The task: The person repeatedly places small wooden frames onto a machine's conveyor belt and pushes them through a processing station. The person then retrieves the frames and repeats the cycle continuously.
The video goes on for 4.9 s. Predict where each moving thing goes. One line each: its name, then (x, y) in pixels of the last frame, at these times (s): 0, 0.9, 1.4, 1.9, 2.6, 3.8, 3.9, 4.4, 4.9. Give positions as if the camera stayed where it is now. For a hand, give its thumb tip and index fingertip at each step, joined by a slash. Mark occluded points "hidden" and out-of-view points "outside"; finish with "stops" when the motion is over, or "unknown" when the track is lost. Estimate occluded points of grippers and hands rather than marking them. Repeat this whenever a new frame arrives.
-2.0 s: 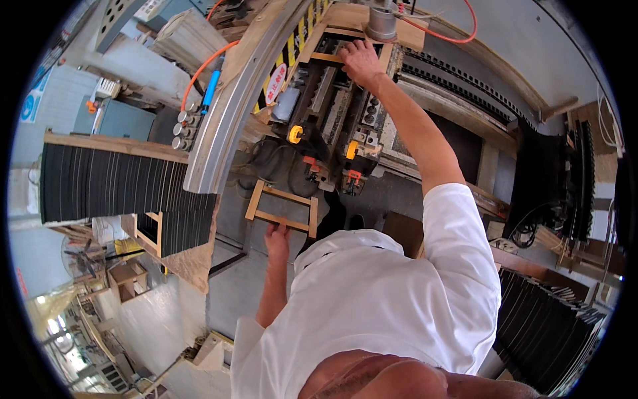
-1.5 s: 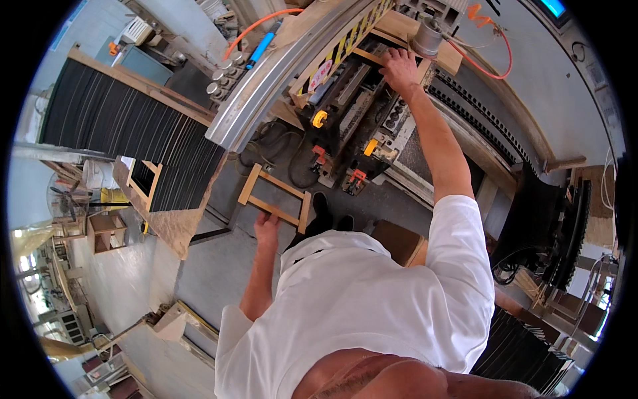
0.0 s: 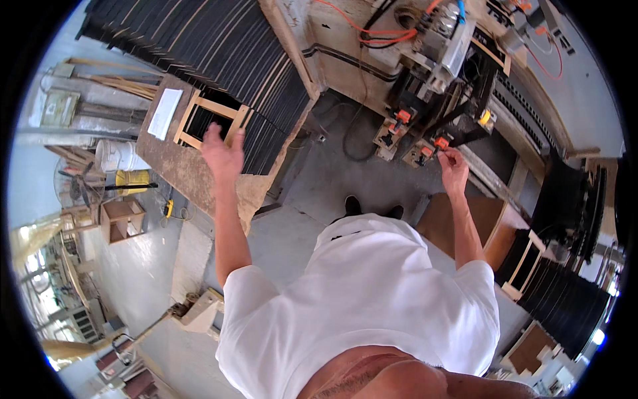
small wooden frame: (488, 45) (488, 45) (488, 45) (488, 45) (493, 65) (478, 113) (475, 114) (438, 127) (408, 138)
small wooden frame: (523, 264) (518, 264) (513, 258) (535, 237) (486, 70) (475, 43) stops
left hand: (237, 131)/(214, 122) (342, 137)/(338, 127) (449, 103)/(442, 97) (469, 41)/(461, 49) (471, 86)/(473, 82) (447, 136)/(446, 126) (445, 136)/(442, 126) (408, 148)/(408, 139) (383, 155)/(380, 148)
right hand: (441, 154)/(443, 156) (530, 248)/(537, 249) (509, 266)/(514, 266) (528, 249)/(535, 248) (491, 93)/(494, 85) (483, 64)/(481, 57) (481, 61)/(478, 54) (484, 60)/(481, 54) (482, 55)/(479, 47)

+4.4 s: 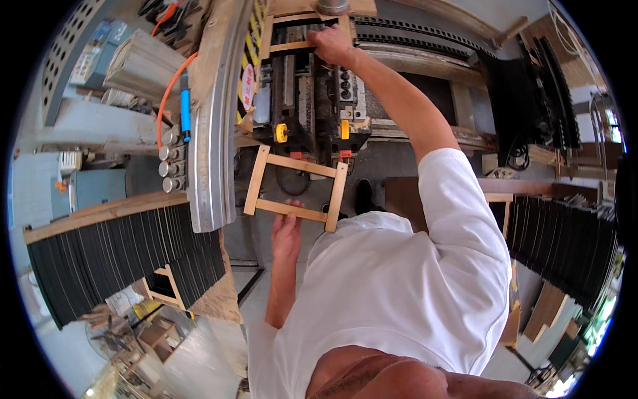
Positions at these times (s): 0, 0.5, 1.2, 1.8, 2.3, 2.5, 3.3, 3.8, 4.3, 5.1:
small wooden frame: (296, 188) (288, 202) (292, 205) (260, 246) (171, 311) (165, 287) (158, 283) (159, 289) stops
small wooden frame: (304, 33) (303, 36) (300, 32) (312, 22) (306, 37) (306, 38) (306, 38) (306, 38) (306, 38) (313, 53)
small wooden frame: (495, 214) (495, 214) (495, 214) (495, 214) (495, 214) (495, 214) (495, 214) (495, 214) (491, 218) (383, 75)
left hand: (292, 214)/(290, 201) (283, 223)/(280, 214) (293, 223)/(290, 216) (272, 263)/(263, 254) (179, 328)/(175, 319) (167, 301)/(167, 294) (179, 277)/(167, 274) (228, 244)/(219, 235) (305, 123)/(302, 118) (309, 69)/(313, 68)
right hand: (322, 48)/(315, 44) (315, 47)/(306, 40) (316, 47)/(307, 40) (321, 44)/(319, 34) (293, 56)/(295, 46) (285, 128)/(285, 122) (349, 188)/(351, 182) (464, 204)/(473, 198) (479, 237)/(484, 234) (397, 114)/(396, 106)

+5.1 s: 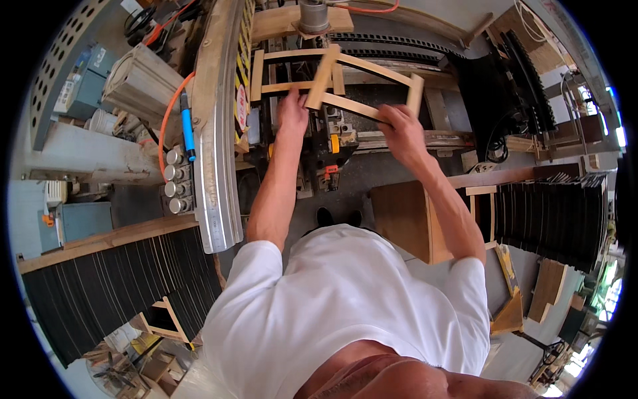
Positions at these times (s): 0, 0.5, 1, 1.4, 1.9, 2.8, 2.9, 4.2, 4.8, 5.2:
small wooden frame: (296, 73) (293, 81) (306, 135) (311, 164) (305, 182) (285, 211) (284, 212) (196, 347) (160, 303) (160, 324)
small wooden frame: (365, 88) (300, 77) (290, 61) (286, 54) (285, 53) (287, 55) (288, 54) (286, 57) (296, 58) (296, 58)
left hand: (293, 88)/(296, 87) (302, 107)/(299, 97) (309, 162)/(303, 150) (314, 194)/(307, 181) (305, 213)/(300, 199) (286, 235)/(278, 227) (285, 235)/(278, 227) (210, 366)/(203, 358) (159, 322)/(159, 320) (184, 334)/(177, 329)
right hand: (383, 124)/(382, 116) (320, 101)/(318, 93) (310, 78)/(306, 73) (302, 70)/(297, 67) (300, 69)/(295, 65) (293, 73)/(288, 70) (293, 73)/(288, 68) (287, 72)/(290, 67) (308, 196)/(311, 192) (343, 200)/(344, 195)

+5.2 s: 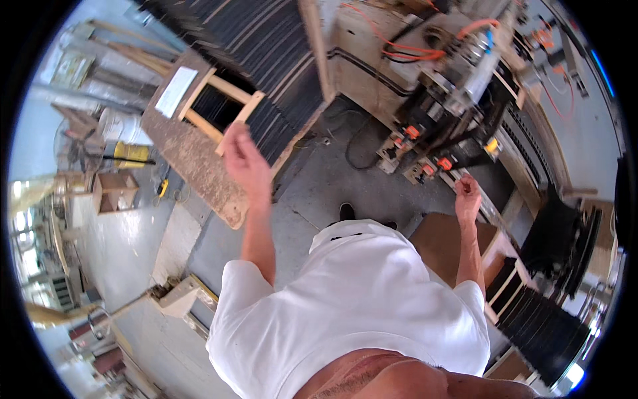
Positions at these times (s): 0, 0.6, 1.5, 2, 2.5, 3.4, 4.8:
small wooden frame: (508, 80) (508, 80) (503, 73) (499, 91) (496, 90) (486, 131) (417, 158)
small wooden frame: (505, 292) (507, 286) (530, 236) (514, 108) (495, 89) (493, 67) (495, 69)
left hand: (246, 137)/(242, 127) (413, 160)/(412, 156) (487, 69)/(477, 74) (476, 104)/(477, 98) (475, 103)/(475, 98) (457, 149)/(456, 138) (404, 174)/(399, 167)
right hand: (458, 181)/(461, 179) (497, 279)/(503, 280) (514, 254)/(520, 250) (509, 133)/(513, 127) (496, 114)/(498, 107) (493, 86)/(492, 79) (496, 86)/(498, 75)

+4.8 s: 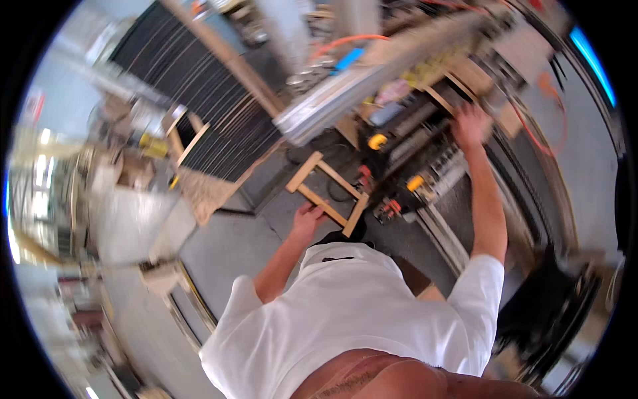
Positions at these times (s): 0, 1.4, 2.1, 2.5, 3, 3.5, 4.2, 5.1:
small wooden frame: (328, 194) (186, 134) stops
small wooden frame: (454, 102) (454, 105) (454, 105) (454, 105) (454, 105) (454, 105) (439, 134) (379, 178)
small wooden frame: (429, 354) (429, 354) (429, 354) (429, 354) (431, 351) (442, 348) (444, 136) (448, 106)
left hand: (320, 207)/(321, 201) (175, 145)/(178, 144) (205, 139)/(199, 130) (205, 136)/(195, 128) (320, 172)/(323, 165) (438, 111)/(434, 115) (418, 152)/(426, 145) (355, 193)/(362, 184)
right hand: (453, 122)/(456, 108) (408, 161)/(412, 161) (387, 213)/(391, 212) (416, 266)/(423, 264) (414, 346)/(425, 351) (418, 349)/(426, 351) (435, 168)/(440, 161) (447, 131)/(447, 125)

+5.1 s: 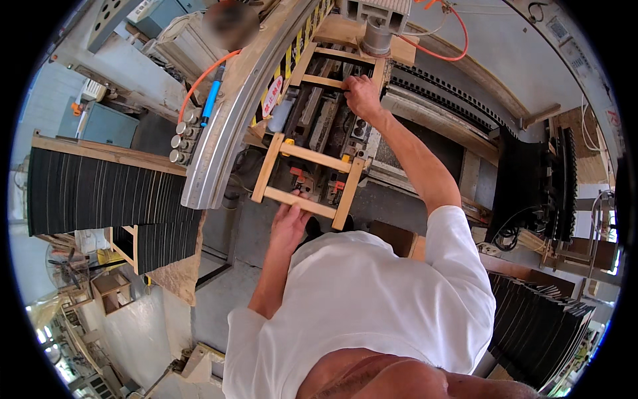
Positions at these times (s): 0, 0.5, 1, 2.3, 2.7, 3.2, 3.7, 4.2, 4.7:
small wooden frame: (309, 181) (297, 191) (274, 205) (287, 212) (283, 223) (281, 220) (281, 221) (267, 224) (165, 274)
left hand: (296, 204)/(298, 191) (287, 215)/(289, 202) (268, 225)/(270, 215) (276, 226)/(278, 221) (280, 233)/(281, 230) (280, 231)/(280, 228) (281, 229)/(281, 226) (268, 237)/(267, 232) (167, 294)/(165, 284)
right hand: (349, 93)/(346, 88) (347, 90)/(346, 85) (351, 82)/(350, 77) (345, 81)/(338, 70) (346, 83)/(339, 67) (349, 79)/(343, 66) (348, 81)/(343, 67) (348, 81)/(344, 68) (352, 77)/(356, 68)

